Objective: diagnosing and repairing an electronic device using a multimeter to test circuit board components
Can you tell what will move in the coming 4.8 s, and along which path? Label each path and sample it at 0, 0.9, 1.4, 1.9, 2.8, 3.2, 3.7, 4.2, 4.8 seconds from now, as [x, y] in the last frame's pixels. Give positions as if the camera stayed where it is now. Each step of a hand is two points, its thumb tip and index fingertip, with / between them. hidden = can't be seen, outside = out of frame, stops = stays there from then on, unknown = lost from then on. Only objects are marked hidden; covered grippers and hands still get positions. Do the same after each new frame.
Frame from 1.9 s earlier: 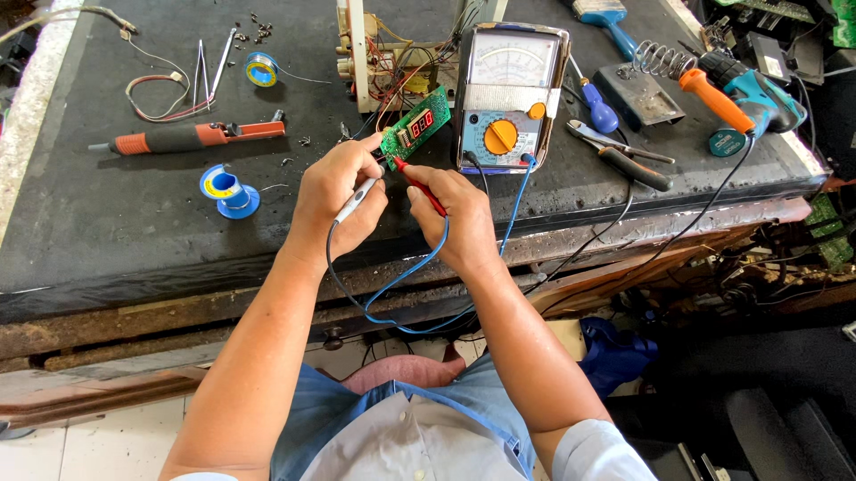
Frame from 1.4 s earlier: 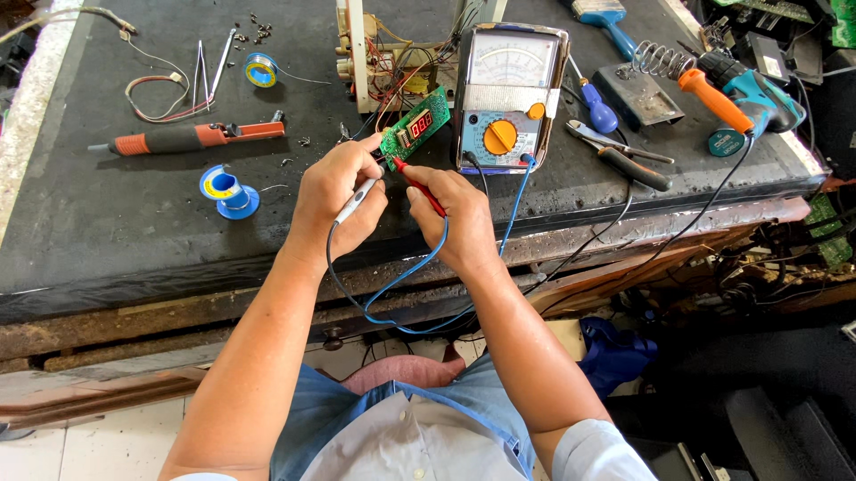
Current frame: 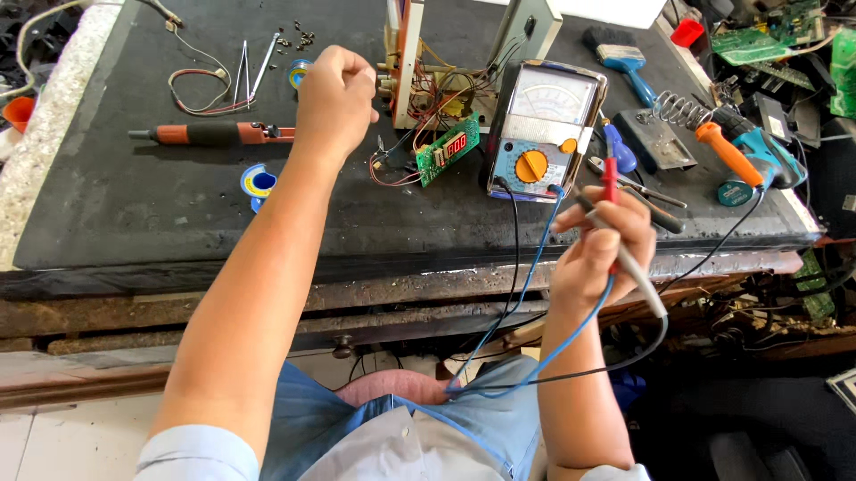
grey multimeter probe: [626, 261] [640, 221] stops
left hand: [367, 72]/[370, 78] [381, 68]/[380, 92] [379, 64]/[379, 90] [377, 66]/[370, 85] [383, 47]/[388, 69] [380, 68]/[383, 101] [381, 86]/[385, 84] [383, 93]/[390, 80] [383, 84]/[389, 86]
right hand: [596, 241]/[588, 217] [627, 196]/[614, 183] [626, 195]/[612, 184] [624, 194]/[610, 183] stops

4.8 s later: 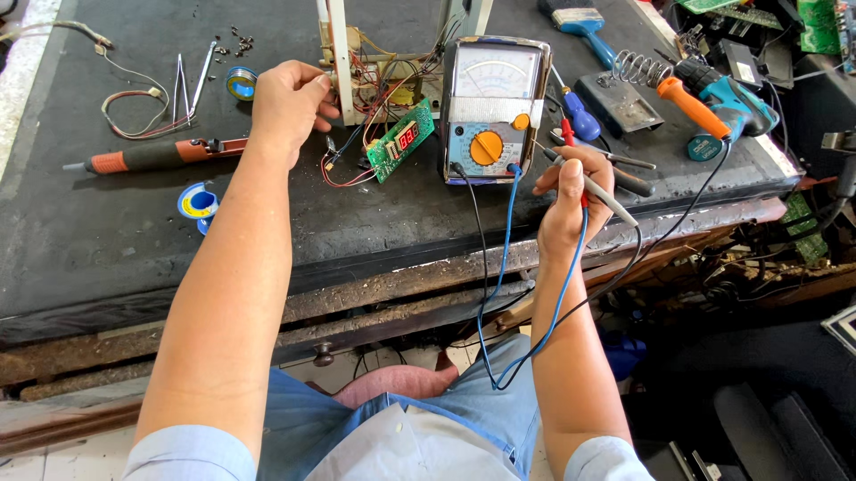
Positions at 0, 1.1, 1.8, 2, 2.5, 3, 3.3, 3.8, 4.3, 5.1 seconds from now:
left hand: [327, 81]/[333, 82] [322, 72]/[327, 88] [319, 72]/[325, 92] [319, 71]/[326, 92] [319, 67]/[327, 94] [320, 60]/[330, 99] [319, 61]/[331, 103] [322, 61]/[329, 96] [321, 64]/[329, 94] [319, 68]/[325, 93]

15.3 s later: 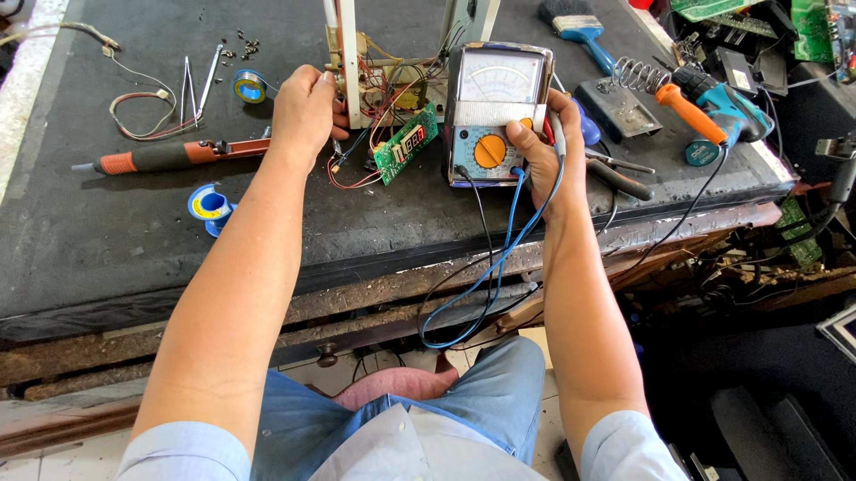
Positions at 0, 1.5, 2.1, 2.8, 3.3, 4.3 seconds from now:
red multimeter probe: [548, 130] [569, 121] [573, 126] stops
grey multimeter probe: [558, 135] [580, 131] [583, 137] [583, 140] stops
green circuit board with LED display: [405, 144] [430, 146] [417, 149] [427, 148] stops
analog multimeter: [496, 115] [516, 111] [517, 110] [521, 111] [528, 109] [529, 109]
left hand: [328, 74]/[333, 94] [389, 144]/[396, 142] [375, 142]/[384, 143] [388, 93]/[392, 89] outside outside
right hand: [512, 126]/[540, 92] [540, 107]/[566, 86] [548, 111]/[571, 92] [553, 117]/[569, 94] [558, 120]/[576, 93] [558, 122]/[574, 97]

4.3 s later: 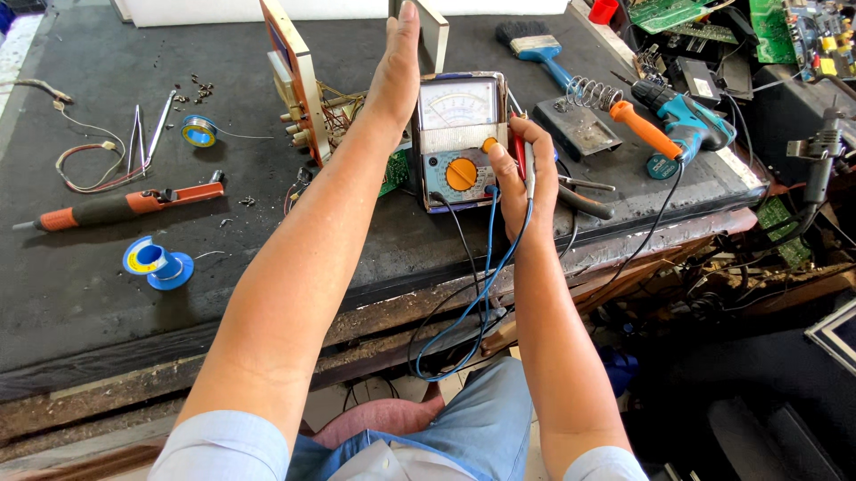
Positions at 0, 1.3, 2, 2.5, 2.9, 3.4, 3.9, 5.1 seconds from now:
left hand: [405, 19]/[396, 7] [228, 26]/[240, 33] [270, 124]/[280, 121] [288, 131]/[291, 126] [303, 117]/[307, 128] [304, 114]/[306, 131] [306, 115]/[305, 133] [301, 115]/[305, 123]
right hand: [496, 151]/[513, 124] [496, 148]/[512, 122] [487, 148]/[500, 128] stops

